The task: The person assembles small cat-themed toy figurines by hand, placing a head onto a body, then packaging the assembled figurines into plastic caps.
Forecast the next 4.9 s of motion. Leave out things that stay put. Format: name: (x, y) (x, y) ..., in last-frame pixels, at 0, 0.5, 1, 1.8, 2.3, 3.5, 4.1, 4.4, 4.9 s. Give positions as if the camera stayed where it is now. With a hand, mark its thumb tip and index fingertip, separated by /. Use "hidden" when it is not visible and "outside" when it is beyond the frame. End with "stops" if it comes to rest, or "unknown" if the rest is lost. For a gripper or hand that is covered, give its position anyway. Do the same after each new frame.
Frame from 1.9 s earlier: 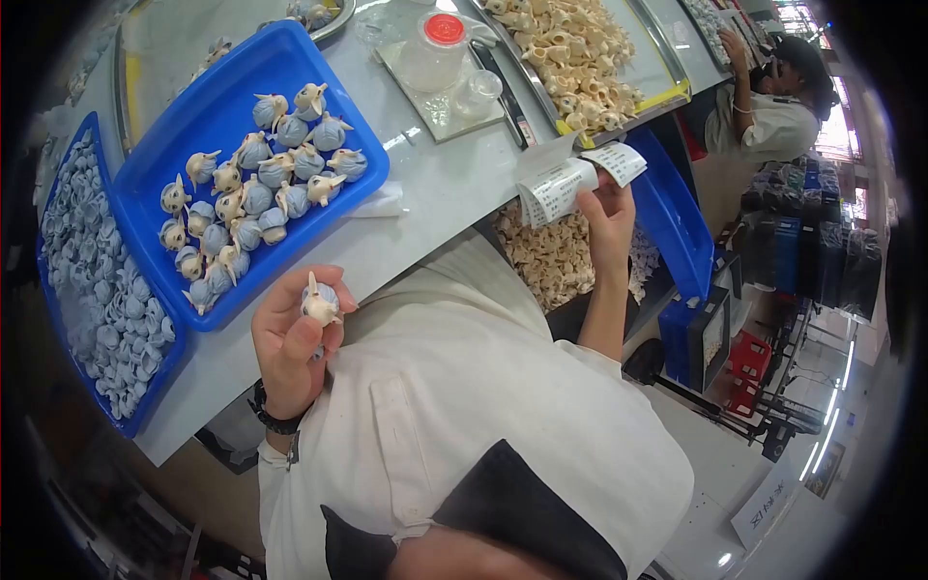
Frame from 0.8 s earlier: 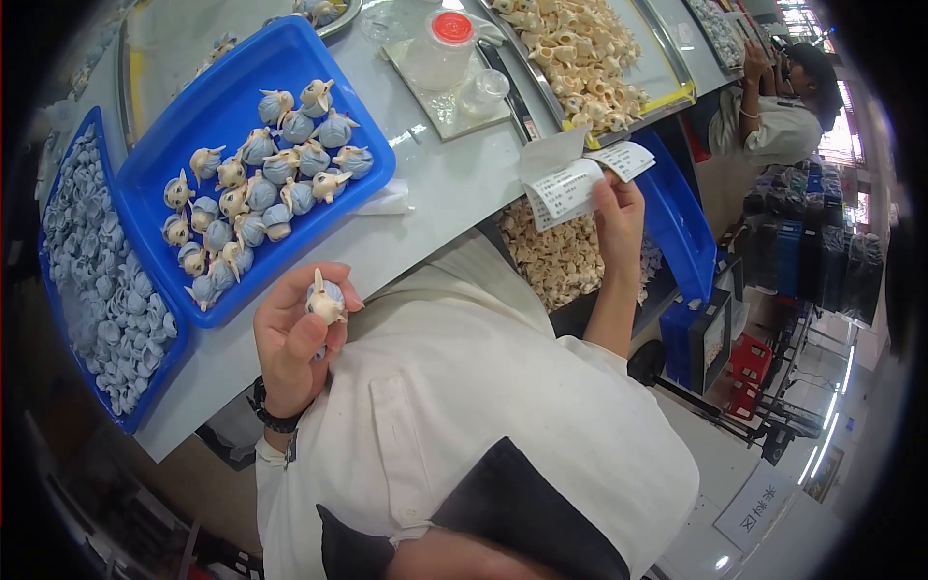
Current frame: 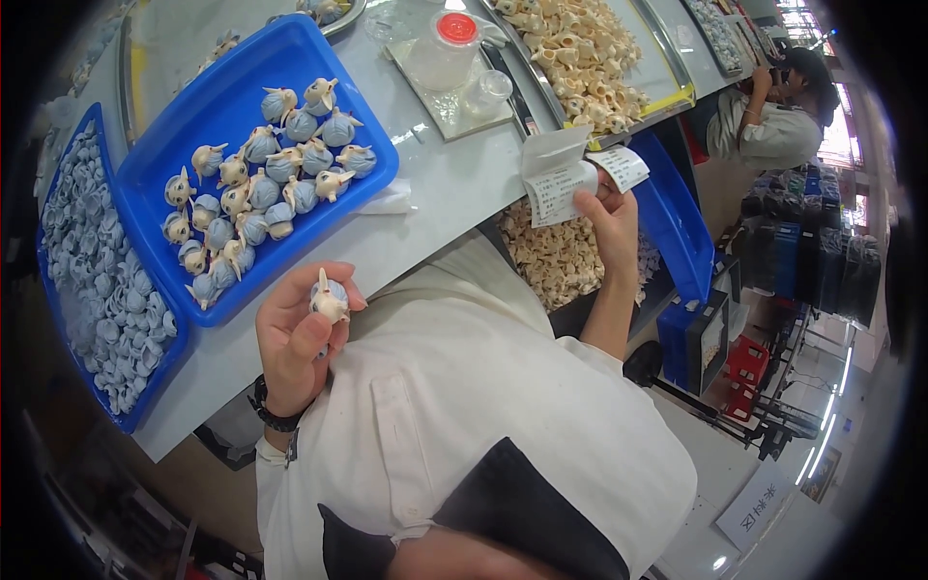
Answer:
figurine head with blue hair: (327, 299) (326, 300) (190, 307) (161, 158) stops
light blue hair cap: hidden hidden hidden (354, 336) (328, 315) (345, 286) (364, 295) (367, 271) (370, 279)
cream figurine face: hidden hidden hidden (645, 38) (338, 290) (573, 86) (495, 85) (506, 84) (368, 278)
light blue hair cap: hidden hidden hidden (308, 347) hidden (297, 317) (298, 317) (288, 312) (287, 318)
right hand: (579, 194)/(583, 173) (584, 214)/(581, 175) (648, 231)/(643, 223) (645, 48)/(643, 40) (368, 329)/(345, 304) (605, 111)/(617, 73) (523, 91)/(511, 68) (536, 99)/(531, 72) (400, 295)/(368, 259)

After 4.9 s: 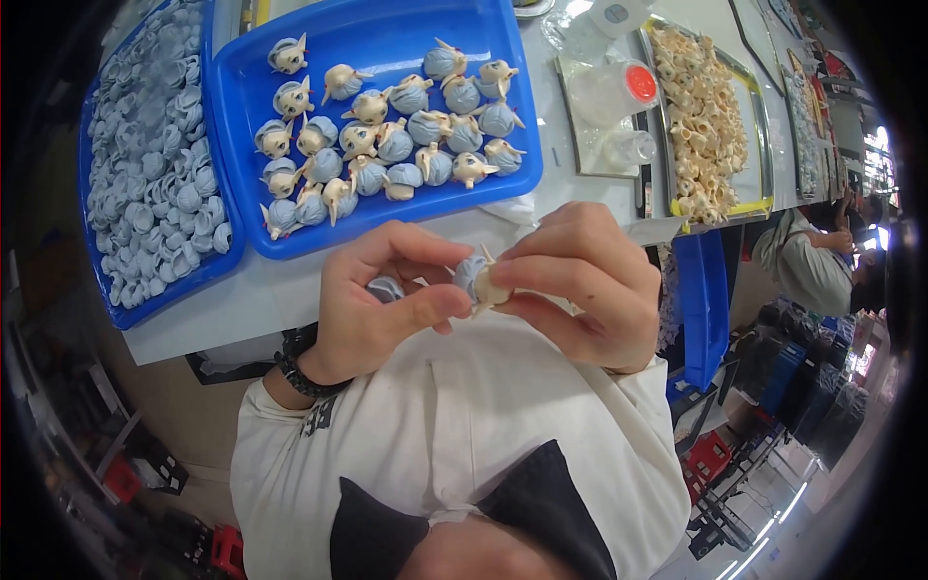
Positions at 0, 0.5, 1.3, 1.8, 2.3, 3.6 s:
light blue hair cap: (470, 275) (436, 195) (378, 61) stops
cream figurine face: (492, 284) (446, 126) (361, 66) stops
light blue hair cap: (384, 290) (412, 287) (460, 281) (473, 293) (397, 239) (453, 254)
cream figurine face: hidden hidden (761, 189) (519, 292) (657, 160) (495, 257)
left hand: (461, 297)/(460, 247) (365, 256)/(410, 245) (441, 307)/(469, 242) (457, 313)/(471, 231) (383, 277)/(375, 198) (437, 288)/(437, 225)
right hand: (511, 310)/(512, 272) (421, 184)/(456, 125) (746, 200)/(762, 176) (565, 279)/(576, 229) (669, 173)/(669, 142) (486, 284)/(484, 232)

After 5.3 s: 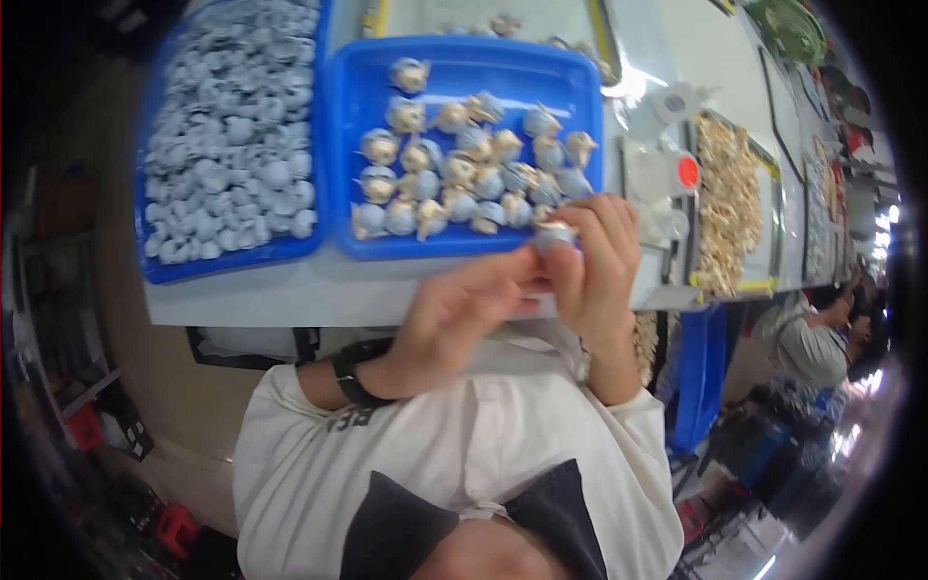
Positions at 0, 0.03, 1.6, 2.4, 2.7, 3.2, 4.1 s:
cream figurine face: (557, 229) (557, 221) (552, 104) stops
bunch of light blue hair caps: hidden hidden (210, 19) (181, 36) (162, 46) (305, 275) (464, 328)
cream figurine face: hidden hidden (763, 281) (762, 273) (759, 279) (735, 302) (715, 254)
left hand: (498, 278)/(530, 245) (507, 288)/(535, 245) (223, 17)/(221, 11) (178, 16)/(189, 17) (166, 23)/(179, 20) (275, 208)/(334, 215) (456, 301)/(502, 322)
right hand: (538, 249)/(555, 217) (535, 242)/(551, 211) (757, 267)/(768, 267) (765, 283)/(773, 271) (765, 290)/(772, 274) (738, 320)/(754, 295) (706, 268)/(723, 255)

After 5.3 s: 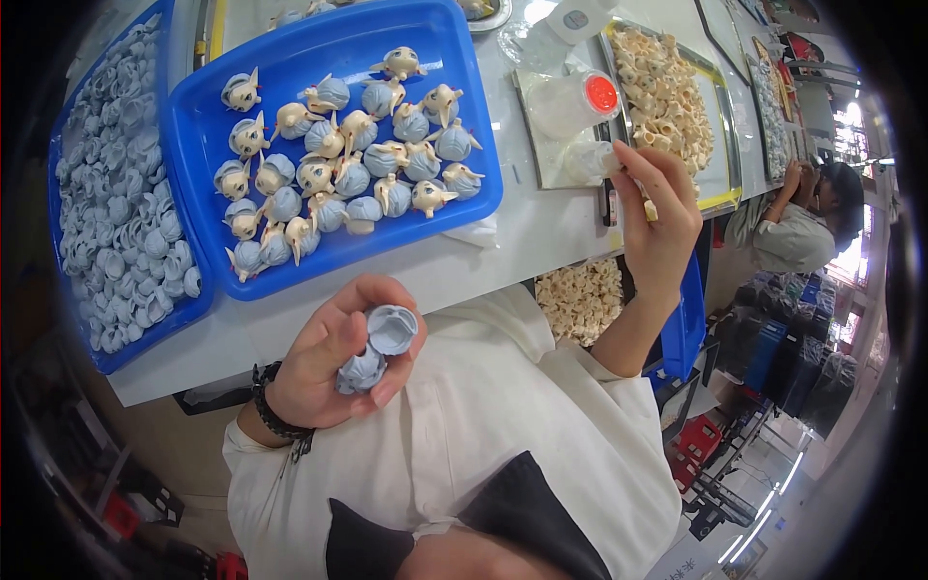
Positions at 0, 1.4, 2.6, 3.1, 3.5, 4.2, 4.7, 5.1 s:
bunch of light blue hair caps: (361, 368) (380, 323) (346, 324) (358, 329) (362, 318) (378, 341) (392, 331) (375, 335)
light blue hair cap: (392, 329) (422, 281) (344, 65) stops
cream figurine face: (612, 159) (436, 298) (347, 50) stops
light blue hair cap: hidden hidden (382, 307) (369, 309) (388, 284) (437, 315) (450, 323) (427, 317)
cream figurine face: hidden hidden hidden hidden hidden (477, 275) (481, 293) (452, 296)
left hand: (335, 310)/(400, 296) (392, 302)/(414, 273) (357, 307)/(416, 255) (330, 296)/(387, 282) (348, 285)/(396, 241) (400, 317)/(454, 275) (422, 326)/(462, 280) (392, 303)/(438, 272)
right hand: (623, 174)/(624, 149) (423, 338)/(425, 269) (712, 201)/(717, 178) (698, 195)/(695, 178) (699, 190)/(706, 171) (492, 308)/(473, 288) (460, 309)/(489, 270) (453, 325)/(455, 269)

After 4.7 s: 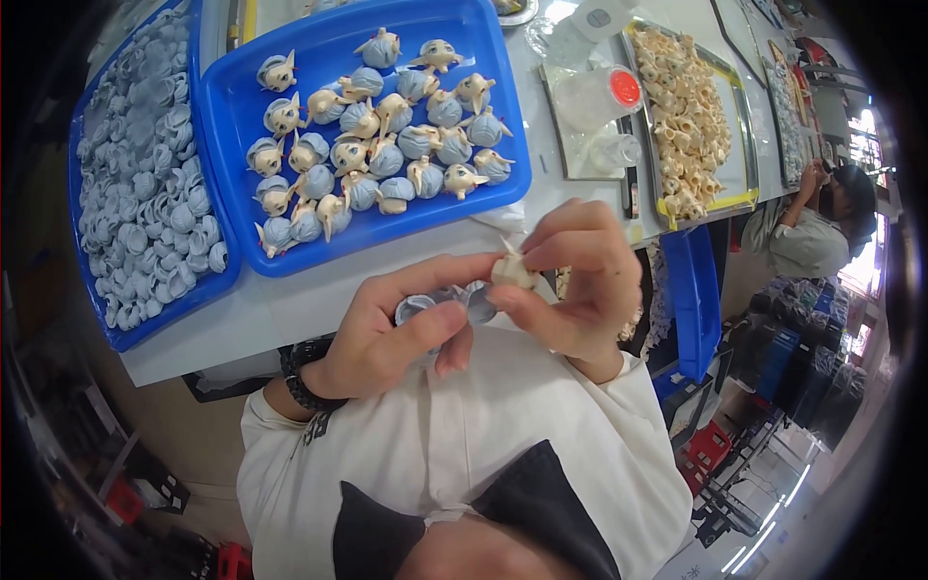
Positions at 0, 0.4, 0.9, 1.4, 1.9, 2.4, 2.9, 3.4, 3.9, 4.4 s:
bunch of light blue hair caps: (420, 307) (405, 310) (394, 296) (381, 296) (380, 298) (390, 295) (394, 285) (377, 290) (363, 295) (387, 296)
light blue hair cap: (478, 302) (456, 294) (444, 278) (437, 280) (436, 290) (454, 284) (467, 271) (457, 275) (445, 266) (465, 280)
cream figurine face: (512, 270) (483, 273) (655, 165) (641, 157) (634, 151) (624, 144) (545, 278) (475, 285) (458, 283) (471, 266)
left hand: (453, 301)/(491, 261) (424, 277)/(468, 251) (432, 302)/(468, 253) (412, 304)/(445, 219) (399, 311)/(454, 252) (420, 296)/(463, 247) (443, 289)/(454, 228) (443, 306)/(443, 248) (407, 283)/(431, 255) (426, 291)/(449, 272)
right hand: (490, 287)/(521, 246) (482, 303)/(487, 245) (648, 179)/(670, 159) (642, 171)/(657, 150) (643, 168)/(648, 140) (646, 151)/(638, 125) (539, 309)/(566, 232) (464, 318)/(485, 257) (439, 342)/(465, 253) (435, 317)/(453, 239)

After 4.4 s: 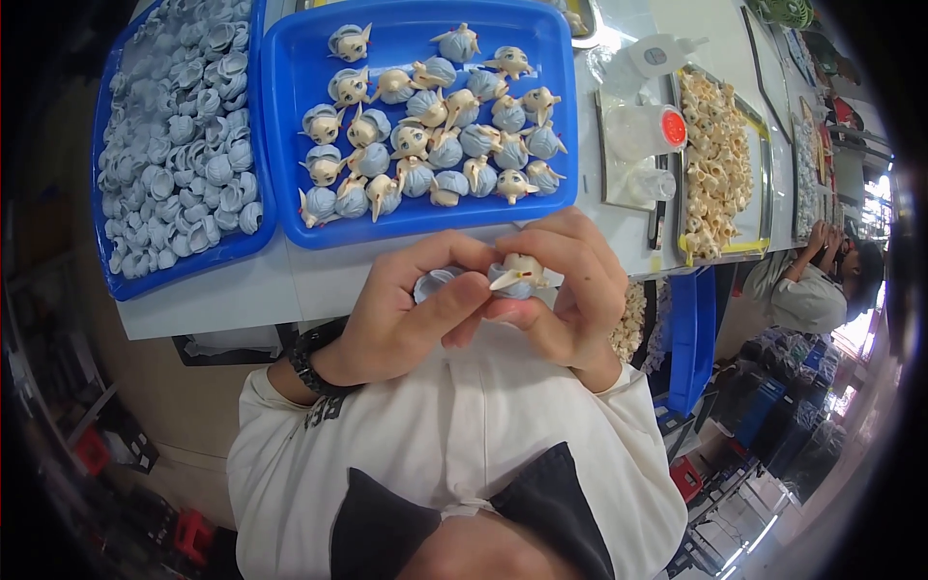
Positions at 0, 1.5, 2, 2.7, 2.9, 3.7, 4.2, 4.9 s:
bunch of light blue hair caps: (435, 286) (445, 287) (469, 302) (457, 314) (453, 317) (478, 296) (464, 291) (461, 282)
light blue hair cap: (508, 283) (519, 41) stops
cream figurine face: hidden hidden (733, 235) (514, 329) (505, 308) (639, 264) (677, 199) (667, 184)
left hand: (479, 286)/(496, 272) (437, 273)/(483, 246) (463, 281)/(503, 261) (482, 296)/(504, 309) (469, 276)/(498, 303) (486, 291)/(515, 278) (459, 266)/(500, 263) (462, 266)/(499, 218)
right hand: (478, 313)/(511, 241) (737, 232)/(741, 228) (733, 236)/(743, 229) (529, 356)/(522, 308) (523, 324)/(520, 277) (620, 284)/(645, 263) (671, 211)/(692, 194) (679, 202)/(683, 174)

